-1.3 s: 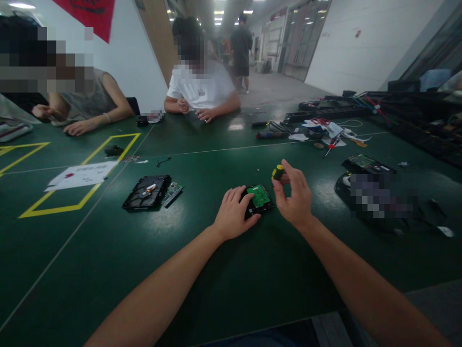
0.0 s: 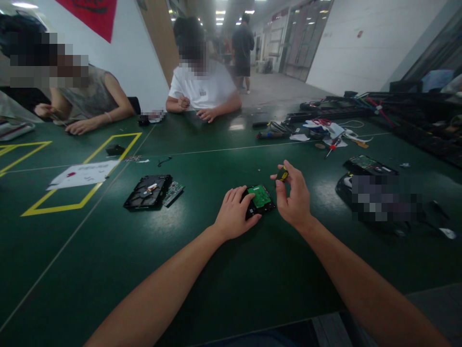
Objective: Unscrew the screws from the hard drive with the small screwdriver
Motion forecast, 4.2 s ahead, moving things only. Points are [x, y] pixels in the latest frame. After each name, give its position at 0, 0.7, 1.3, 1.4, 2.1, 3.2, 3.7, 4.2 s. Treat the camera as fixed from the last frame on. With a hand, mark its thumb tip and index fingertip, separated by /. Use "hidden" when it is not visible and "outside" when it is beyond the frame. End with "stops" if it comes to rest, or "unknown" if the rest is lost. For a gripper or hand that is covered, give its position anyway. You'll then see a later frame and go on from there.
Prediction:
right hand: [279, 182]/[283, 161] [278, 182]/[285, 159] [276, 183]/[281, 164] [274, 184]/[281, 166] [272, 184]/[280, 162] [289, 172]/[284, 172] [290, 169]/[277, 171] [287, 172]/[280, 173]

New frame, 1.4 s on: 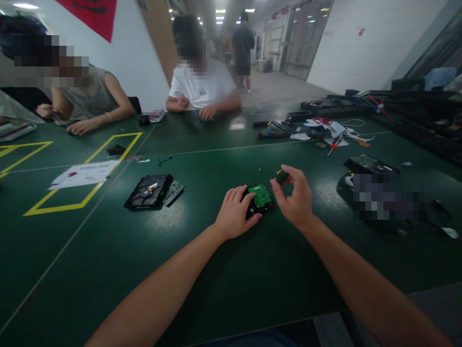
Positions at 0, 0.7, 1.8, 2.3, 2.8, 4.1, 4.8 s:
right hand: [274, 183]/[281, 165] [273, 184]/[280, 161] [289, 171]/[284, 172] [290, 168]/[277, 170] [288, 171]/[280, 172] [290, 169]/[280, 175] [283, 174]/[275, 180]

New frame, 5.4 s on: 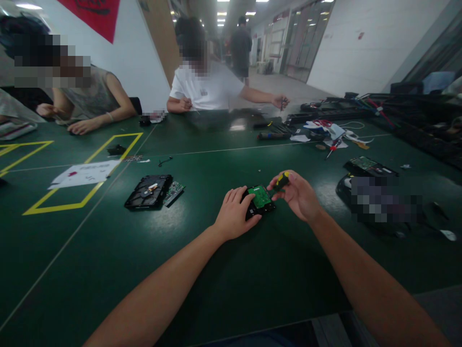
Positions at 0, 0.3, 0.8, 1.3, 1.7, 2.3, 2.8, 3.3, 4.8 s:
right hand: [289, 174]/[280, 178] [288, 173]/[274, 178] [288, 171]/[278, 177] [288, 173]/[275, 178] [289, 171]/[277, 178] [287, 173]/[280, 178] [292, 170]/[276, 176] [294, 169]/[280, 175] [291, 169]/[275, 169]

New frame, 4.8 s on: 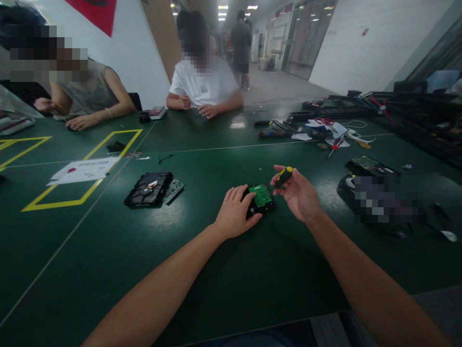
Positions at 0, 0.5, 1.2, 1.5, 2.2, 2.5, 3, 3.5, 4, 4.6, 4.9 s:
right hand: [294, 167]/[277, 167] [291, 169]/[279, 171] [286, 173]/[277, 172] [287, 172]/[279, 172] [289, 171]/[279, 167] [287, 172]/[279, 169] [287, 174]/[285, 173] [288, 173]/[285, 174] [292, 171]/[286, 173] [294, 169]/[281, 169] [290, 171]/[285, 172]

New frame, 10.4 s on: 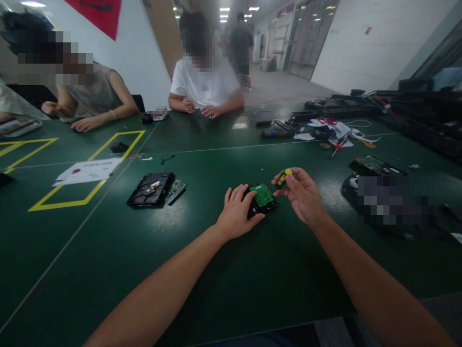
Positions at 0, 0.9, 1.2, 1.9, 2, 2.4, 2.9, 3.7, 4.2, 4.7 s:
right hand: [287, 175]/[286, 173] [288, 179]/[292, 166] [283, 181]/[291, 164] [282, 182]/[289, 165] [280, 182]/[289, 167] [281, 182]/[291, 166] [283, 183]/[292, 167] [280, 183]/[293, 169] [282, 183]/[290, 165] [284, 181]/[289, 164]

